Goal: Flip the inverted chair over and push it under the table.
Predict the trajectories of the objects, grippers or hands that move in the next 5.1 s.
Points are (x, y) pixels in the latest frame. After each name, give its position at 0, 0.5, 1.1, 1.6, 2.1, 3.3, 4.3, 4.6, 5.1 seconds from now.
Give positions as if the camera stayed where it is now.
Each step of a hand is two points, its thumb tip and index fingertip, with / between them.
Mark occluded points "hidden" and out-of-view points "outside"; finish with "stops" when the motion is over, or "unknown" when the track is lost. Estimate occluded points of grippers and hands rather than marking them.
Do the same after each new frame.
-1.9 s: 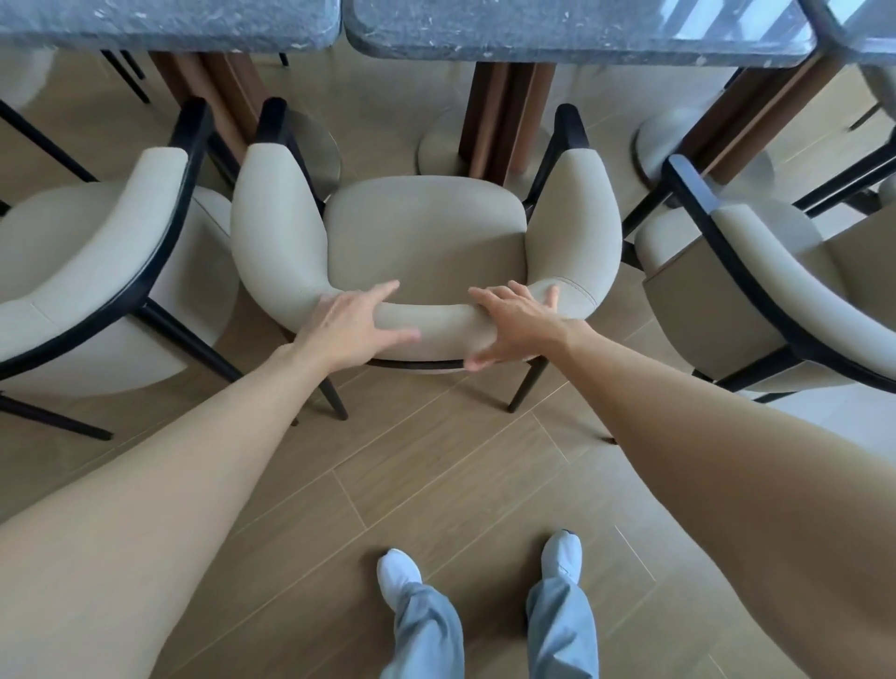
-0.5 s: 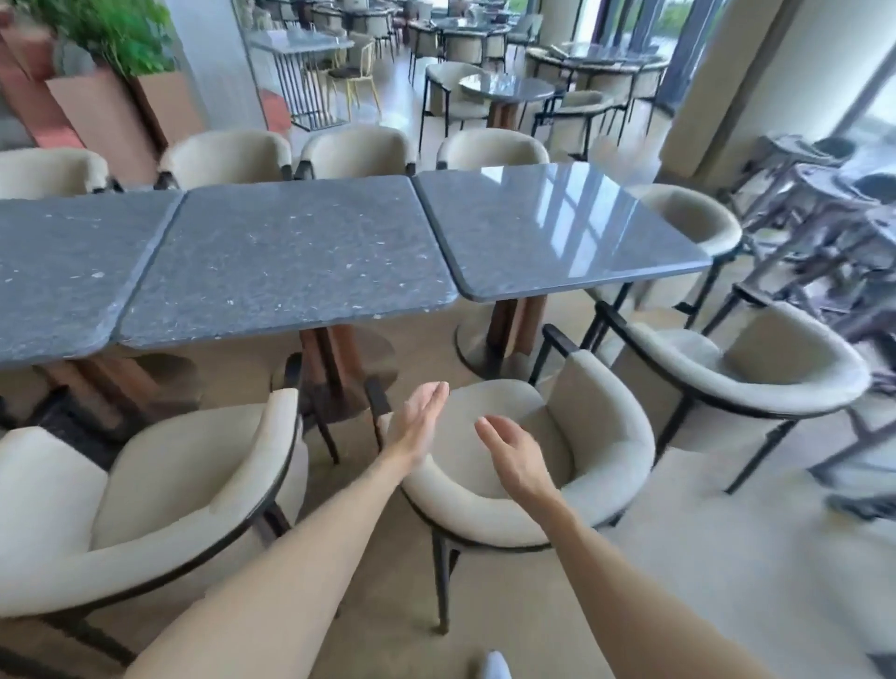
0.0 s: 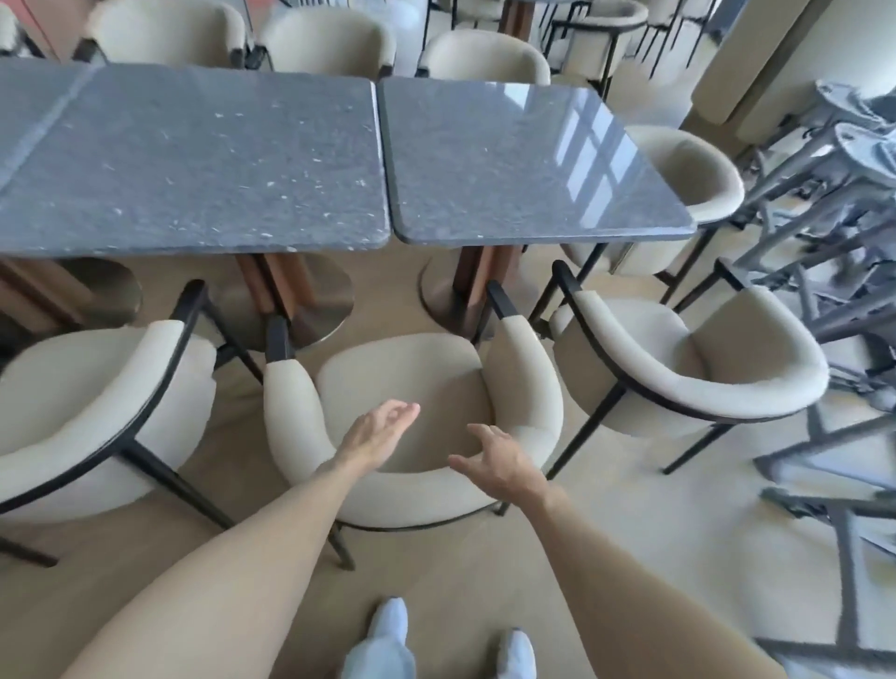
cream armchair with black frame: (413, 420) (420, 421) (407, 414) (379, 397) (371, 391) (361, 383) stops
left hand: (418, 405)/(413, 413) (437, 540)/(410, 467) (402, 524)/(387, 473) (353, 503)/(342, 454) (336, 495)/(333, 442) (311, 374)/(320, 363) (771, 264)/(763, 256) (772, 269)/(769, 273) (733, 343)/(702, 341)
right hand: (450, 455)/(473, 424) (486, 528)/(462, 453) (458, 514)/(428, 461) (410, 495)/(385, 444) (391, 486)/(367, 436) (368, 394)/(381, 377) outside/(866, 290) (892, 286)/(867, 286) (797, 340)/(784, 339)

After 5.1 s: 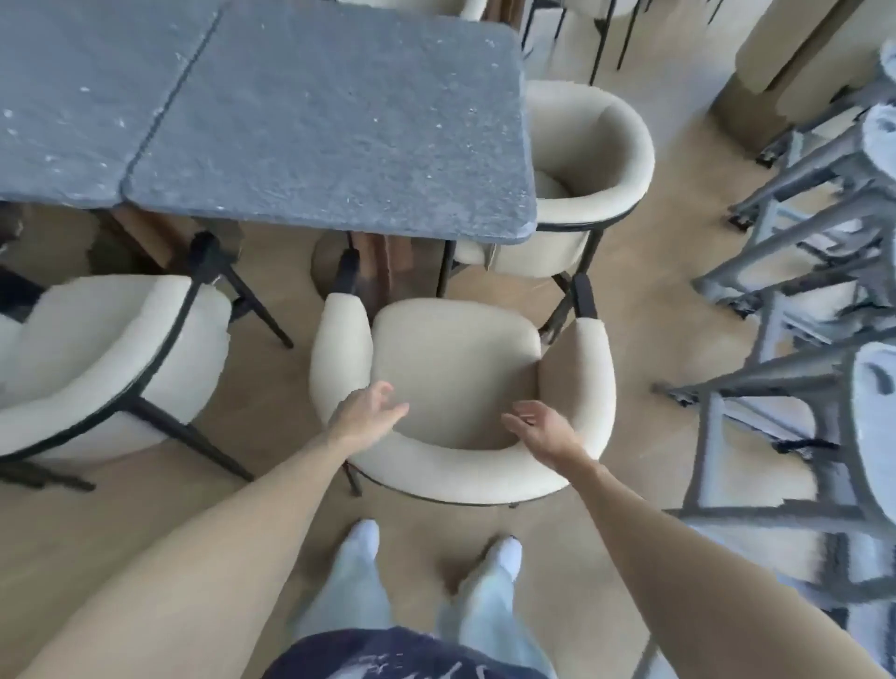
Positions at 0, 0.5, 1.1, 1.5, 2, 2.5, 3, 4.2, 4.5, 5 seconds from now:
cream armchair with black frame: (459, 399) (457, 399) (450, 392) (404, 380) (375, 369) (384, 369) (371, 375) (354, 364) stops
left hand: (405, 406)/(390, 392) (420, 505)/(428, 434) (387, 494)/(398, 448) (321, 489)/(334, 437) (298, 472)/(312, 412) (288, 478)/(305, 415) (291, 478)/(290, 427) (280, 276)/(327, 254) (564, 201)/(587, 184) outside
right hand: (502, 417)/(513, 407) (511, 524)/(496, 454) (477, 519)/(461, 452) (414, 500)/(397, 442) (367, 491)/(362, 424) (353, 494)/(360, 434) (374, 481)/(355, 440) (555, 304)/(534, 272) (876, 272)/(811, 228) outside

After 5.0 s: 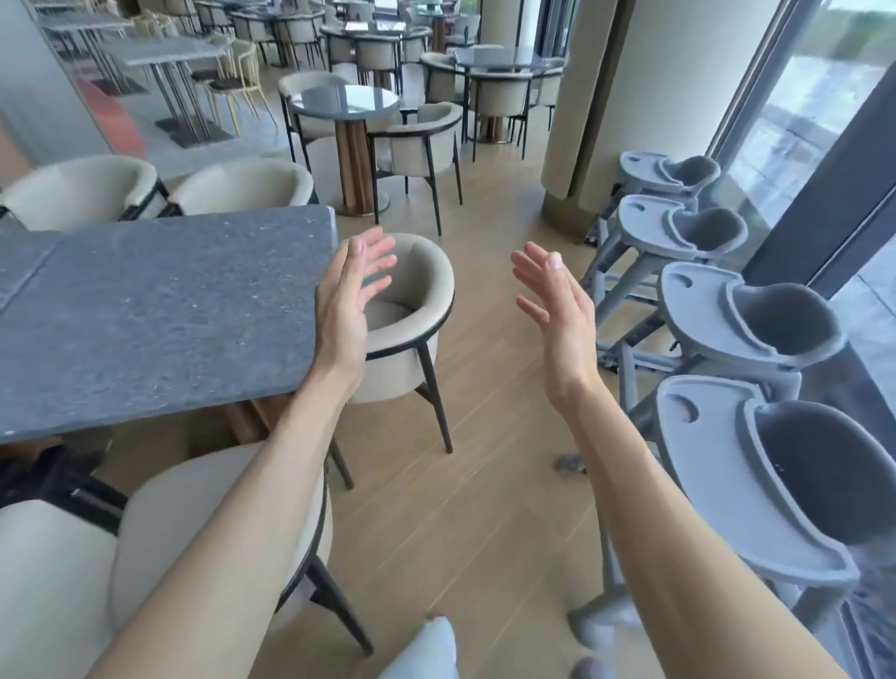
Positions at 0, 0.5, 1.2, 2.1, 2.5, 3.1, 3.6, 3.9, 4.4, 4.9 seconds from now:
left hand: (356, 240)/(385, 231) (253, 160)/(261, 161) (376, 103)/(364, 115) (310, 62)/(306, 68) (278, 62)/(271, 71) (227, 82)/(223, 97) (256, 126)/(261, 136) (265, 155)/(267, 168) (284, 163)/(270, 172) (269, 165)/(260, 175)
right hand: (549, 256)/(524, 244) (386, 123)/(363, 133) (403, 73)/(386, 81) (332, 43)/(325, 47) (281, 49)/(273, 57) (207, 85)/(206, 93) (242, 126)/(245, 136) (257, 156)/(249, 165) (256, 166)/(252, 171) (239, 169)/(241, 173)

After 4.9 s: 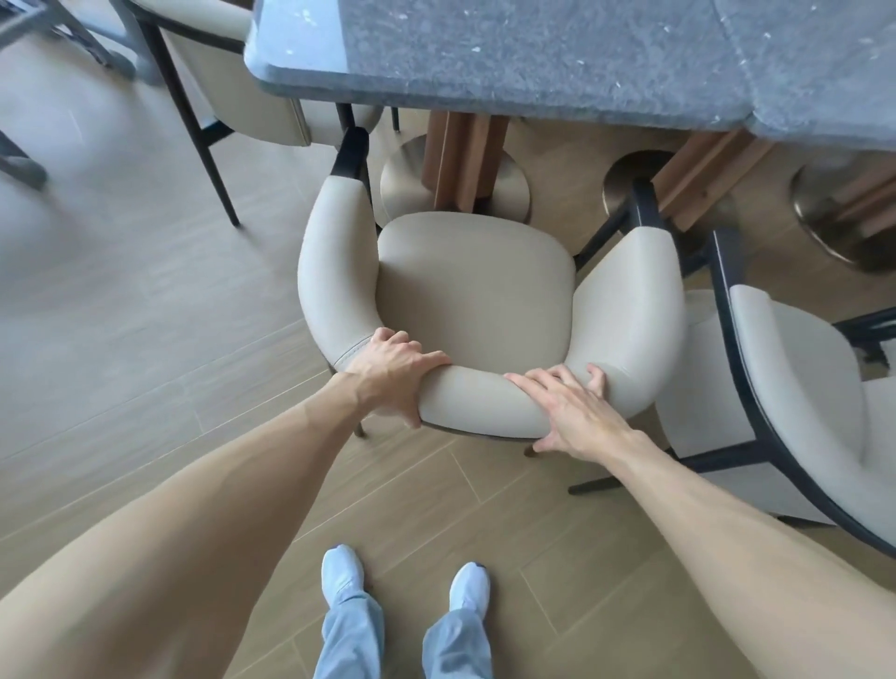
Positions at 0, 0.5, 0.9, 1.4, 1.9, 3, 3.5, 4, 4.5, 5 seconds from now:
cream armchair with black frame: (479, 315) (478, 289) (477, 284) (474, 293) stops
cream armchair with black frame: (784, 406) (784, 406) (784, 406) (784, 406) (784, 406) (784, 406) (784, 406) (784, 406) (815, 417) (789, 406)
left hand: (419, 423)/(446, 365) (441, 393)/(463, 330) (466, 385)/(467, 314) (401, 163)/(417, 137) (643, 108)/(602, 85) (493, 369)/(469, 304) outside outside outside outside
right hand: (528, 448)/(507, 369) (547, 407)/(518, 333) (515, 402)/(515, 323) (643, 173)/(598, 163) (849, 140)/(775, 137) (536, 367)/(545, 307) outside outside outside outside

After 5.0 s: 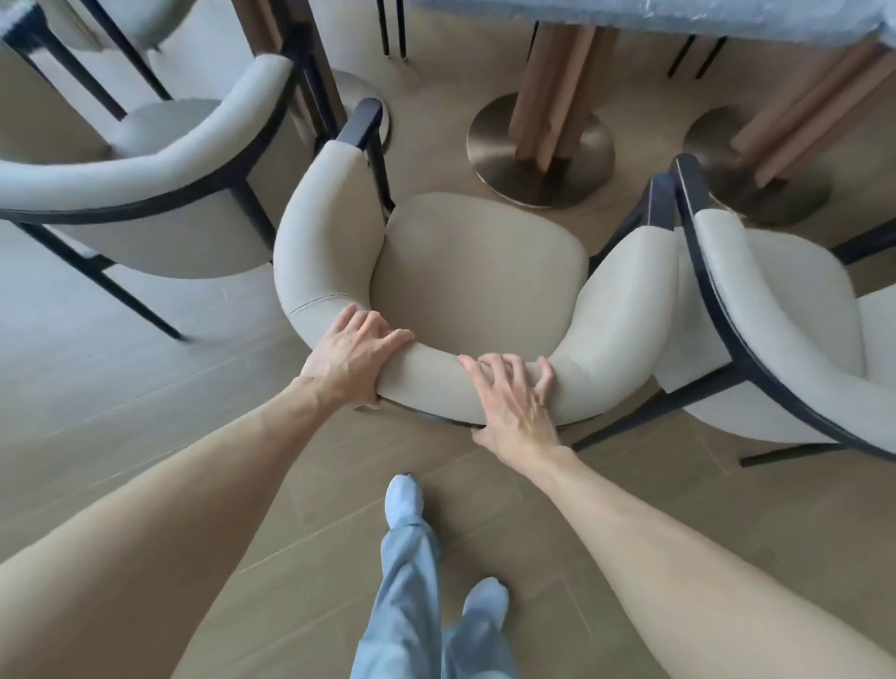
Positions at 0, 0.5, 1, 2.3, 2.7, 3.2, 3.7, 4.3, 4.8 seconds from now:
cream armchair with black frame: (476, 301) (465, 263) (465, 236) (466, 229) (466, 226) (478, 212) (477, 214) (470, 204) (473, 203)
left hand: (382, 403)/(411, 331) (383, 345)/(411, 292) (391, 314)/(410, 254) (421, 305)/(446, 247) (410, 299)/(440, 243) (441, 295)/(467, 240) (430, 299)/(454, 238) (409, 286)/(432, 225) (426, 284)/(446, 226)
right hand: (478, 430)/(466, 355) (479, 373)/(462, 301) (477, 329)/(461, 257) (507, 321)/(491, 251) (501, 313)/(484, 244) (532, 304)/(513, 234) (512, 303)/(529, 243) (487, 291)/(502, 239) (506, 296)/(511, 238)

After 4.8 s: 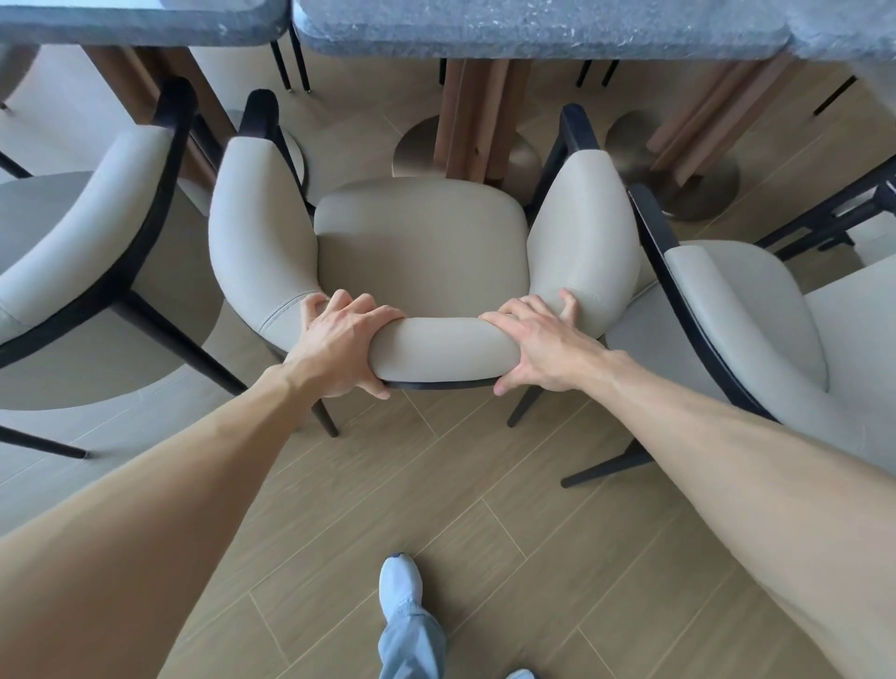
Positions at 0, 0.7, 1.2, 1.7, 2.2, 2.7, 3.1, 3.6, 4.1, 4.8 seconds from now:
cream armchair with black frame: (763, 343) (763, 343) (763, 343) (763, 343) (763, 343) (763, 343) (795, 355) (785, 353) (780, 278) (810, 251)
left hand: (392, 397)/(403, 319) (391, 200)/(420, 203) unknown
right hand: (489, 393)/(481, 319) (540, 220)/(531, 204) unknown

